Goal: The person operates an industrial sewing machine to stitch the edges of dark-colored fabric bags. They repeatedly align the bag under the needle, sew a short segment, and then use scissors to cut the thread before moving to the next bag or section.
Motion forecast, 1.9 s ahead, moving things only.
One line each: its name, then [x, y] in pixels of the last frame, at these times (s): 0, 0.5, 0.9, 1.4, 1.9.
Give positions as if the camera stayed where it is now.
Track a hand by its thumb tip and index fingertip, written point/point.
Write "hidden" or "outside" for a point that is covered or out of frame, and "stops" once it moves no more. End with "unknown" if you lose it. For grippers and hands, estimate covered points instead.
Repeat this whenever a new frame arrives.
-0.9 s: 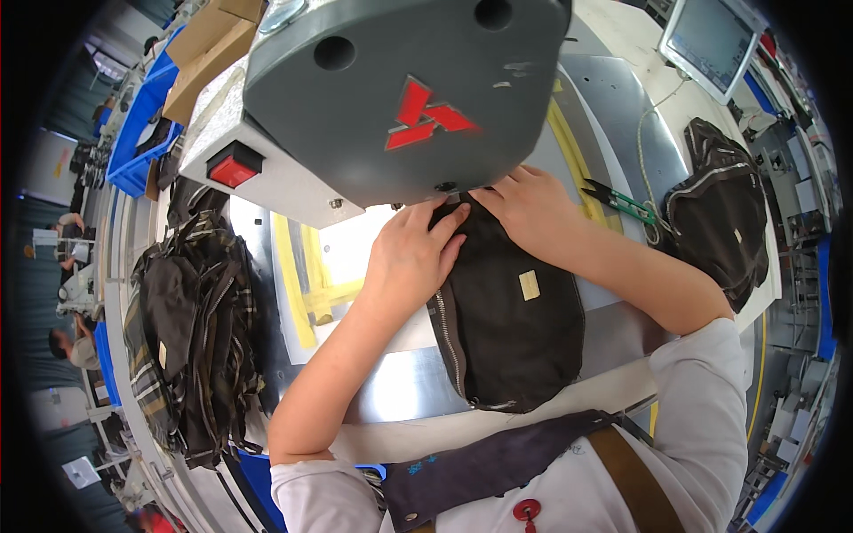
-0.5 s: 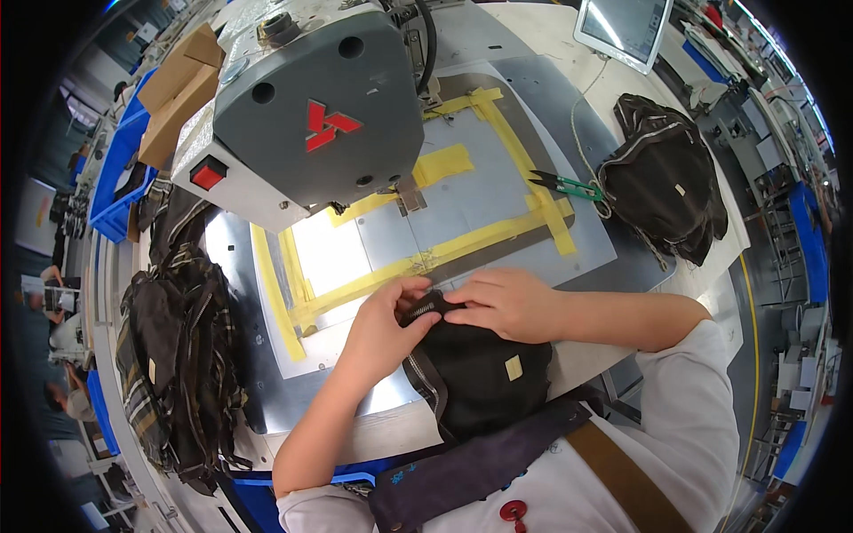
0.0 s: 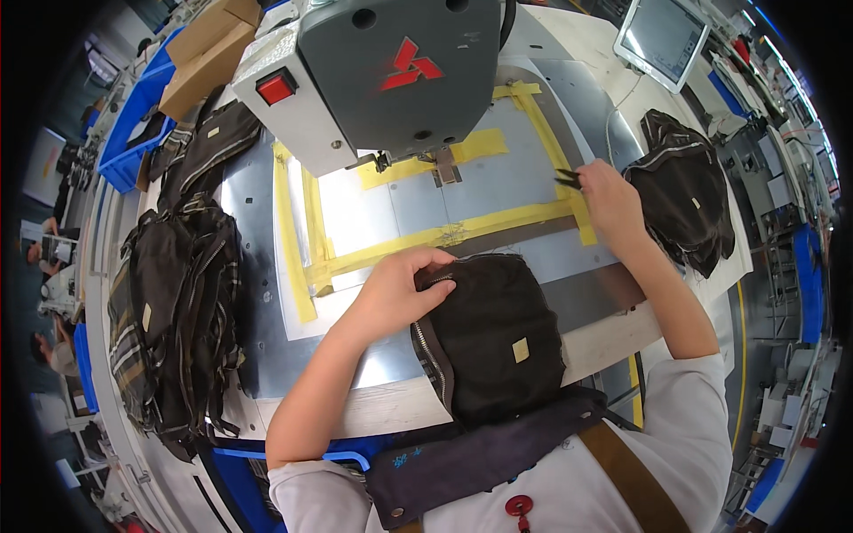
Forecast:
black zippered fabric bag with tan label: [489, 337] [485, 340] [495, 337] [502, 343] [506, 352]
green-handled thread snips: [584, 183] [472, 223] [497, 216] [500, 206] [500, 206]
left hand: [448, 288]/[449, 270] [449, 289]/[451, 272] [447, 278]/[445, 270] [451, 295]/[441, 287] [443, 298]/[448, 288]
right hand: [578, 192]/[581, 177] [468, 235]/[477, 219] [489, 237]/[486, 220] [492, 297]/[484, 290] [494, 304]/[489, 300]

